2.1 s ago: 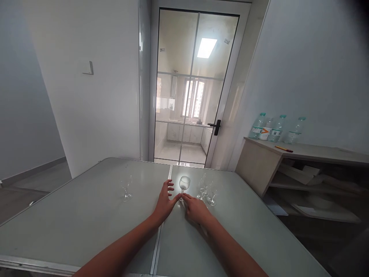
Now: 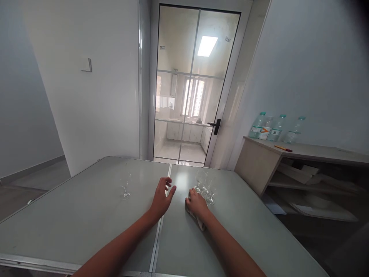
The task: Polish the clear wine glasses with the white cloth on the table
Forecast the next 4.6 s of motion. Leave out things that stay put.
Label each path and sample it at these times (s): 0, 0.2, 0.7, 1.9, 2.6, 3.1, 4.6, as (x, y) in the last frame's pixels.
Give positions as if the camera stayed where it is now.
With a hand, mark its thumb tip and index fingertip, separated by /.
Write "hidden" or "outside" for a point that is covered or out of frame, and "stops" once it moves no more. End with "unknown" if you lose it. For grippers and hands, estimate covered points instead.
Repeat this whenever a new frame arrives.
clear wine glass: (125, 185) (125, 185) (125, 185) (149, 173) (175, 186) (173, 186) (181, 195)
white cloth: (198, 221) (198, 221) (198, 221) (190, 215) (184, 207) (179, 204) (188, 193)
left hand: (174, 186)/(172, 183) (163, 180)/(163, 178) (121, 162)/(114, 161) (152, 163)/(152, 161) (174, 191)/(175, 178) (173, 190)/(173, 177) (184, 201)/(180, 188)
right hand: (188, 199)/(189, 193) (188, 199)/(187, 193) (188, 199)/(184, 197) (183, 197)/(178, 198) (188, 193)/(184, 191) (187, 195)/(188, 196) (187, 195)/(187, 184)

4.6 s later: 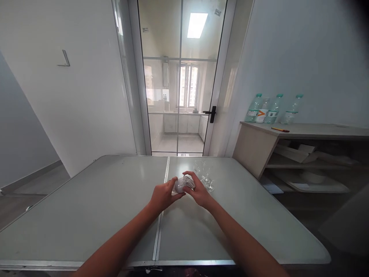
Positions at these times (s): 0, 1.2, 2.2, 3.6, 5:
clear wine glass: (179, 186) (185, 191) (184, 196) (179, 180) (181, 185)
white cloth: (185, 184) (188, 188) (189, 192) (194, 172) (181, 183)
left hand: (182, 192)/(178, 180) (185, 194)/(183, 193) (181, 193)/(178, 204) (176, 187)/(172, 183) (180, 197)/(182, 192)
right hand: (184, 186)/(184, 175) (192, 180)/(185, 175) (191, 182)/(186, 180) (197, 182)/(199, 187) (186, 190)/(178, 188)

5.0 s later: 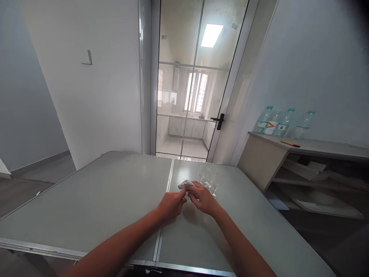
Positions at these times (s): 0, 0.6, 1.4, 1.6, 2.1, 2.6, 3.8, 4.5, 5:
clear wine glass: (185, 188) (184, 182) (184, 184) (183, 187) (179, 187) (181, 187) (179, 191) stops
white cloth: (186, 186) (186, 184) (188, 194) (187, 197) (185, 193) (187, 197) (187, 192) (188, 198) (190, 197)
left hand: (183, 200)/(186, 195) (182, 187)/(178, 190) (183, 192)/(179, 188) (183, 189)/(182, 179) (183, 188)/(180, 179) (179, 181)/(181, 178) (185, 196)/(182, 181) (188, 204)/(186, 186) (185, 200)/(183, 183)
right hand: (191, 194)/(183, 191) (196, 184)/(186, 184) (186, 193)/(185, 190) (188, 196)/(185, 195) (185, 196)/(184, 192) (186, 194)/(184, 195) (186, 190)/(184, 189) (188, 200)/(184, 194) (187, 195)/(184, 190)

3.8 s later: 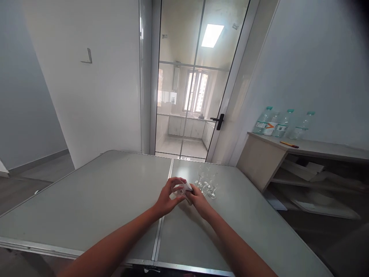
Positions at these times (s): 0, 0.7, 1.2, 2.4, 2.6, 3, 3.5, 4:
clear wine glass: (178, 191) (179, 195) (179, 193) (177, 187) (173, 183) (173, 183) (176, 184) (181, 182)
white cloth: (187, 192) (188, 198) (190, 196) (185, 191) (186, 193) (177, 214) (178, 210) (177, 202)
left hand: (185, 196)/(181, 181) (187, 204)/(186, 186) (184, 200)/(182, 183) (180, 186)/(177, 177) (176, 181)/(172, 174) (178, 182)/(174, 172) (180, 184)/(174, 175) (181, 186)/(176, 176)
right hand: (185, 190)/(184, 188) (187, 200)/(183, 194) (187, 195)/(184, 190) (183, 197)/(184, 196) (189, 199)/(185, 196) (181, 221)/(179, 218) (184, 216)/(170, 202) (182, 211)/(173, 194)

